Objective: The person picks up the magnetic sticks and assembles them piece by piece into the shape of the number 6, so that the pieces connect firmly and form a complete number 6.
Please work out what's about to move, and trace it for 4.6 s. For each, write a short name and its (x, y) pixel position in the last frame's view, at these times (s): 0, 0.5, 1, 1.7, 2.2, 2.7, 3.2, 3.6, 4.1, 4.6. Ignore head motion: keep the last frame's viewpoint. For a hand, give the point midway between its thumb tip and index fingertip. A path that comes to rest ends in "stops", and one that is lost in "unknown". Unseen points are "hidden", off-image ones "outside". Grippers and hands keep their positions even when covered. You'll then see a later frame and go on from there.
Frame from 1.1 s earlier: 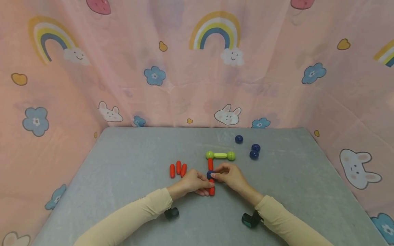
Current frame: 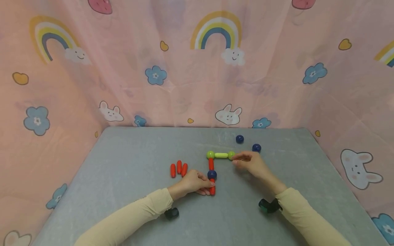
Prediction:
magnetic stick and ball assembly: (212, 175) (212, 175) (212, 176) (212, 175) (212, 174) (212, 171) (212, 168) stops
red magnetic stick: (212, 187) (213, 187) (212, 187) (213, 187) (212, 186) (212, 182) (212, 180) stops
dark blue magnetic ball: (255, 155) (255, 155) (255, 155) (255, 155) (250, 159) (239, 169) (226, 182) (219, 190) (213, 191) (212, 190)
left hand: (219, 186) (219, 186) (219, 186) (219, 186) (219, 185) (219, 182) (219, 178) stops
right hand: (239, 159) (261, 145) (260, 150) (259, 152) (255, 154) (244, 165) (231, 179) (223, 186) (219, 187) (218, 186)

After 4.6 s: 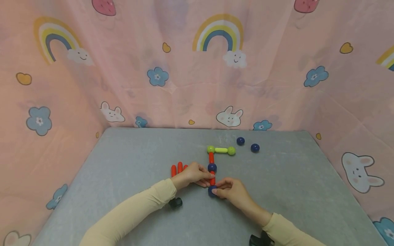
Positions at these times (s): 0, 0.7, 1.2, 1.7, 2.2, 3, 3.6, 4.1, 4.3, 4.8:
red magnetic stick: (185, 167) (185, 167) (185, 167) (185, 167) (185, 167) (185, 172) (186, 173) (187, 172) (189, 170) (198, 163)
left hand: (219, 177) (217, 179) (215, 184) (217, 186) stops
right hand: (219, 187) (220, 188) (223, 181) (215, 161) (197, 161) (191, 169) (193, 171) (195, 170) (195, 168) (205, 162)

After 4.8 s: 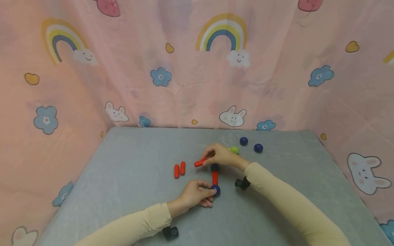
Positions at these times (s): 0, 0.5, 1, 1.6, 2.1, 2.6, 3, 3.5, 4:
red magnetic stick: (201, 163) (211, 162) (217, 163) (221, 164) (224, 164) (227, 166) stops
right hand: (207, 162) (217, 161) (223, 162) (228, 163) (231, 164) (234, 166) stops

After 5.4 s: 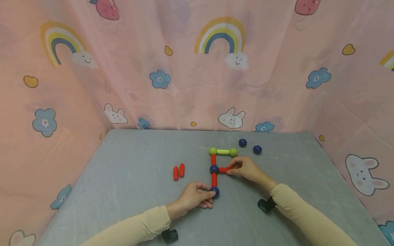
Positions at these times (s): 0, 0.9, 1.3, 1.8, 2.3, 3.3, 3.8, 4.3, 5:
right hand: (232, 170) (230, 160) (212, 156) (193, 157) (188, 162) (189, 167) (190, 167) (190, 167) (192, 163)

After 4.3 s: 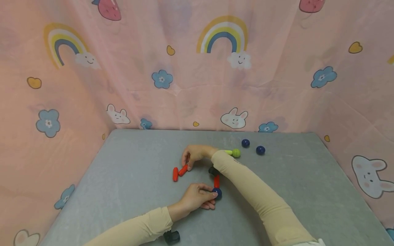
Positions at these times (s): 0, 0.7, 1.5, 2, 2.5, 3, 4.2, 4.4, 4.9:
red magnetic stick: (183, 169) (185, 165) (204, 162) (219, 169) (227, 179) (230, 187) (230, 194) stops
right hand: (192, 167) (194, 163) (213, 162) (228, 169) (235, 180) (238, 187) (238, 193) stops

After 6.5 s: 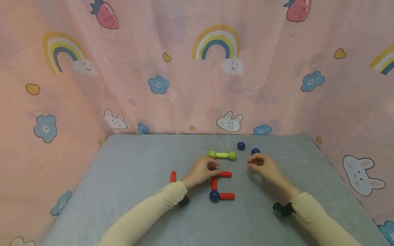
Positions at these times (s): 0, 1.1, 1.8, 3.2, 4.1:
dark blue magnetic ball: (255, 152) (255, 152) (252, 158) (236, 172) (236, 172)
right hand: (252, 163) (259, 149) (255, 155) (239, 168) (239, 169)

